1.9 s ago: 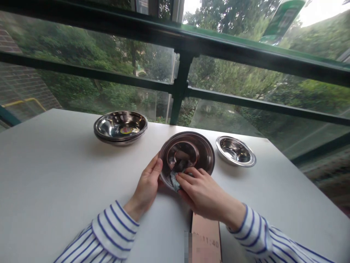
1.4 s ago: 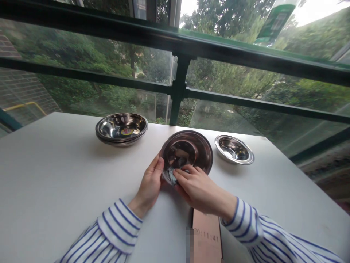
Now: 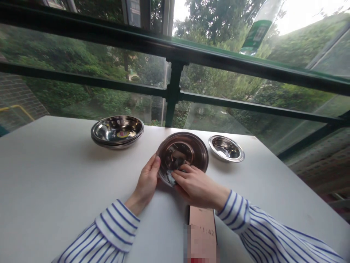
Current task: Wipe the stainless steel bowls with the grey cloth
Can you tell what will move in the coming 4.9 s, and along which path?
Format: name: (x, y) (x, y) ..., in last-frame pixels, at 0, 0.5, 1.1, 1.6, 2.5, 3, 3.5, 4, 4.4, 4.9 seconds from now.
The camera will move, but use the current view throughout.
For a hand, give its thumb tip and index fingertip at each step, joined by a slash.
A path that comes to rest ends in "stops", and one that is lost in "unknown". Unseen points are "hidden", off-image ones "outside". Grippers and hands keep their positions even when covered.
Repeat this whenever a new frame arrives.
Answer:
stainless steel bowl: (182, 159) (180, 158) (178, 157) (176, 156) (176, 160) (179, 157) (175, 160) stops
grey cloth: (171, 177) (166, 175) (160, 170) (159, 168) (168, 180) (164, 172) (169, 178) (162, 179) (161, 179) (166, 182)
left hand: (160, 158)/(165, 151) (158, 157)/(162, 151) (158, 155)/(162, 150) (157, 155)/(161, 151) (156, 153)/(160, 151) (160, 159)/(165, 150) (152, 155)/(160, 149) (148, 153)/(157, 151) stops
right hand: (174, 187)/(172, 181) (170, 186)/(167, 177) (164, 183)/(162, 171) (161, 181)/(160, 169) (172, 190)/(170, 182) (167, 183)/(161, 171) (173, 185)/(169, 178) (167, 189)/(164, 182) (165, 189)/(164, 183) (167, 191)/(167, 187)

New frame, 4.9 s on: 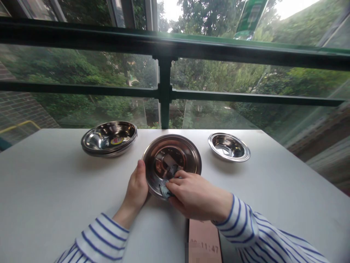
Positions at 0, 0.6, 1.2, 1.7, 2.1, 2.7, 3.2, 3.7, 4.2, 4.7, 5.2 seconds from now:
grey cloth: (165, 189) (152, 182) (164, 189) (167, 191) (166, 191) (170, 192) (165, 191) (154, 185) (163, 192) (165, 192) (164, 189)
right hand: (165, 199)/(165, 194) (158, 194)/(158, 183) (165, 200)/(169, 197) (168, 203)/(171, 198) (168, 204)/(168, 196) (177, 203)/(174, 196) (167, 200)/(164, 194) (161, 198)/(156, 185) (168, 201)/(167, 194) (170, 201)/(166, 189) (170, 201)/(164, 197)

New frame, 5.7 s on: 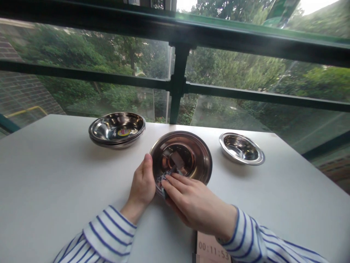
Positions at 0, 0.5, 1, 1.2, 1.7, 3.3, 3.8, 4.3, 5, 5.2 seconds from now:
grey cloth: (162, 185) (172, 189) (174, 189) (162, 186) (172, 191) (161, 187) (162, 190) (176, 190) (163, 191) (172, 192)
left hand: (149, 155)/(159, 155) (150, 154)/(160, 156) (151, 153)/(161, 156) (150, 153)/(161, 157) (151, 152)/(161, 155) (143, 156)/(162, 149) stops
right hand: (173, 199)/(164, 186) (173, 201)/(165, 186) (176, 200)/(167, 189) (170, 200)/(162, 182) (175, 203)/(168, 193) (169, 197)/(159, 184) (170, 203)/(159, 191) (178, 202)/(167, 194) (169, 205)/(160, 190) (177, 205)/(168, 196)

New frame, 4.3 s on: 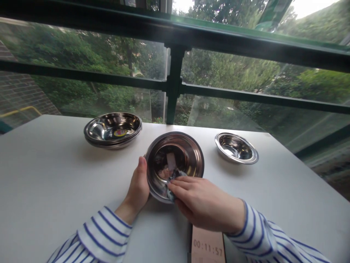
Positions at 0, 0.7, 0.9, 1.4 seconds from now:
grey cloth: (172, 190) (159, 191) (168, 192) (159, 193)
right hand: (173, 201)/(163, 193) (165, 205)/(156, 190) (173, 204)/(164, 196) (168, 203)/(161, 192)

